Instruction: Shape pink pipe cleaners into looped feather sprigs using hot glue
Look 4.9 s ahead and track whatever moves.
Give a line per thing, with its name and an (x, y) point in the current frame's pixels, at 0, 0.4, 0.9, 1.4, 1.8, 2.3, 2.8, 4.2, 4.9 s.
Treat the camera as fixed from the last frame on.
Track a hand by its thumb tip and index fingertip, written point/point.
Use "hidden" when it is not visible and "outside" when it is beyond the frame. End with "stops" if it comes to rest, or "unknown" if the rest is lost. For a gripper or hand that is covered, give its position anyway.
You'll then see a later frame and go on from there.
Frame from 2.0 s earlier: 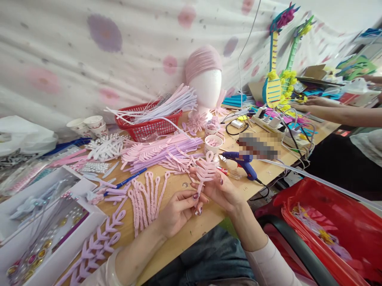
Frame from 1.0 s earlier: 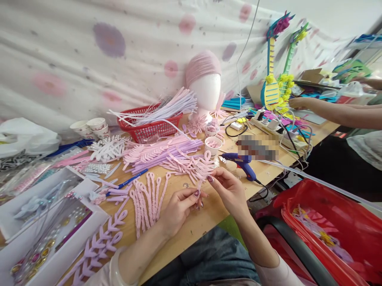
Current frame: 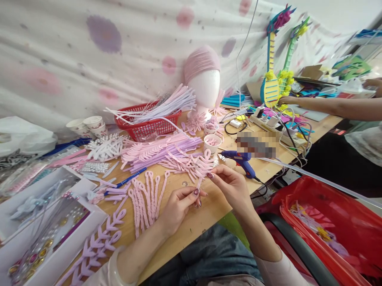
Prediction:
pink pipe-cleaner feather sprig: (202, 168) (194, 164) (197, 165) (198, 165) (198, 165) (189, 162) (186, 163) (192, 165) (194, 165)
blue hot glue gun: (241, 159) (241, 159) (241, 159) (241, 159) (241, 159) (241, 159) (244, 160) (229, 188) (230, 188)
left hand: (202, 191)/(206, 196) (196, 185)/(200, 190) (197, 186)/(202, 191) (198, 186)/(203, 190) (198, 186)/(203, 190) (193, 184)/(198, 187) (194, 182)/(199, 184) (197, 184)/(204, 189) (197, 183)/(205, 191)
right hand: (209, 174)/(209, 176) (224, 174)/(224, 174) (207, 173)/(205, 171) (206, 171)/(204, 172) (206, 171)/(203, 172) (250, 171)/(259, 177) (238, 163)/(242, 165) (218, 188)/(226, 199) (220, 190)/(225, 199)

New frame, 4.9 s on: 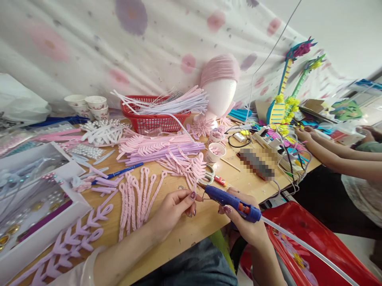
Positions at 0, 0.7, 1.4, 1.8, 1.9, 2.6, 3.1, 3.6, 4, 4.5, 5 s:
pink pipe-cleaner feather sprig: (197, 172) (196, 170) (191, 168) (193, 168) (193, 168) (191, 167) (189, 168) (189, 168) (181, 166) (186, 169) (180, 164)
blue hot glue gun: (233, 205) (248, 173) stops
short pink pipe-cleaner piece: hidden hidden hidden hidden hidden (213, 138) (216, 140) (219, 140) (198, 186) (197, 194) (209, 190)
left hand: (198, 192)/(203, 202) (197, 191)/(198, 200) (195, 191)/(193, 196) (195, 191)/(193, 195) (194, 191)/(193, 195) (195, 190)/(192, 193) (193, 189)/(191, 193) (193, 190)/(191, 193) (191, 189)/(189, 188) (194, 194)/(193, 192) (189, 190)/(188, 186)
right hand: (221, 205)/(223, 214) (237, 168)/(238, 174) (221, 152)/(215, 155) (209, 146)/(212, 146) (208, 146)/(211, 145) (214, 144)/(214, 147) (217, 143)/(216, 146) (224, 143)/(218, 145) (204, 188)/(200, 190) (205, 194)/(201, 197) (216, 192)/(210, 191)

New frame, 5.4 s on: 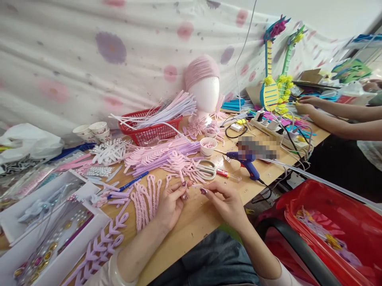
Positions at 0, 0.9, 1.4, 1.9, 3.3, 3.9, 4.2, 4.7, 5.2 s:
pink pipe-cleaner feather sprig: (178, 166) (201, 170) stops
short pink pipe-cleaner piece: (198, 187) (205, 180) stops
left hand: (189, 185)/(189, 184) (196, 188)/(201, 193) stops
right hand: (203, 190)/(200, 192) (213, 177)/(210, 178) (211, 177)/(208, 179) (213, 176)/(209, 178) (207, 179)/(205, 180) (206, 178)/(206, 181) (210, 176)/(208, 176) stops

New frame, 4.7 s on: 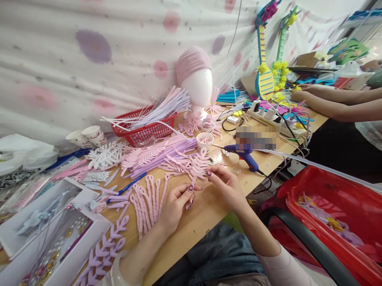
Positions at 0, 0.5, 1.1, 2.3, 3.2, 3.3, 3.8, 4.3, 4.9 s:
pink pipe-cleaner feather sprig: (199, 166) (199, 167) (199, 167) (198, 167) (198, 167) (197, 167) (199, 166) (185, 160) (182, 162)
left hand: (195, 187)/(201, 189) (194, 187)/(200, 189) (195, 187)/(200, 190) (195, 187)/(200, 190) (195, 187)/(201, 189) (195, 188)/(201, 190) (195, 187)/(200, 190) (190, 182)/(192, 183) (191, 181)/(192, 181)
right hand: (207, 173)/(206, 172) (206, 174)/(205, 173) (206, 173)/(205, 173) (203, 176)/(204, 177) (202, 178)/(204, 179) (202, 177)/(204, 179) (223, 172)/(224, 182) (247, 168)/(258, 180) (238, 152)/(236, 154)

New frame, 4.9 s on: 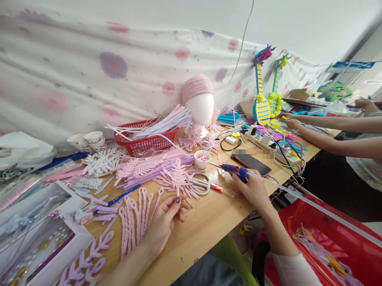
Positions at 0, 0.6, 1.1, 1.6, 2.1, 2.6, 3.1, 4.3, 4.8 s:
blue hot glue gun: (238, 172) (233, 198) (217, 202) (210, 204) (211, 204) (211, 204) (224, 198) hidden (232, 174)
right hand: (233, 173)/(232, 175) (235, 193)/(223, 210) (209, 203)/(210, 214) (202, 206)/(208, 215) (203, 206)/(212, 216) (204, 207)/(209, 215) (217, 199)/(220, 207) (209, 156)/(203, 157) (204, 153)/(204, 153)

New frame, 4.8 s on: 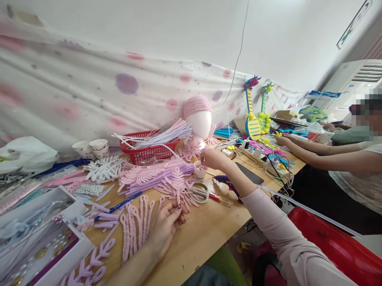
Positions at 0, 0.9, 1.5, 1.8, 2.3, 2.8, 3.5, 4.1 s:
short pink pipe-cleaner piece: hidden (200, 161) (189, 207) (191, 208) (190, 209) (189, 214) stops
right hand: (203, 163)/(203, 163) (201, 163)/(202, 167) (189, 202)/(192, 208) (194, 201)/(196, 210) (196, 208)/(195, 212) (193, 214)/(192, 216) (195, 217)/(193, 219) (197, 216)/(194, 216)

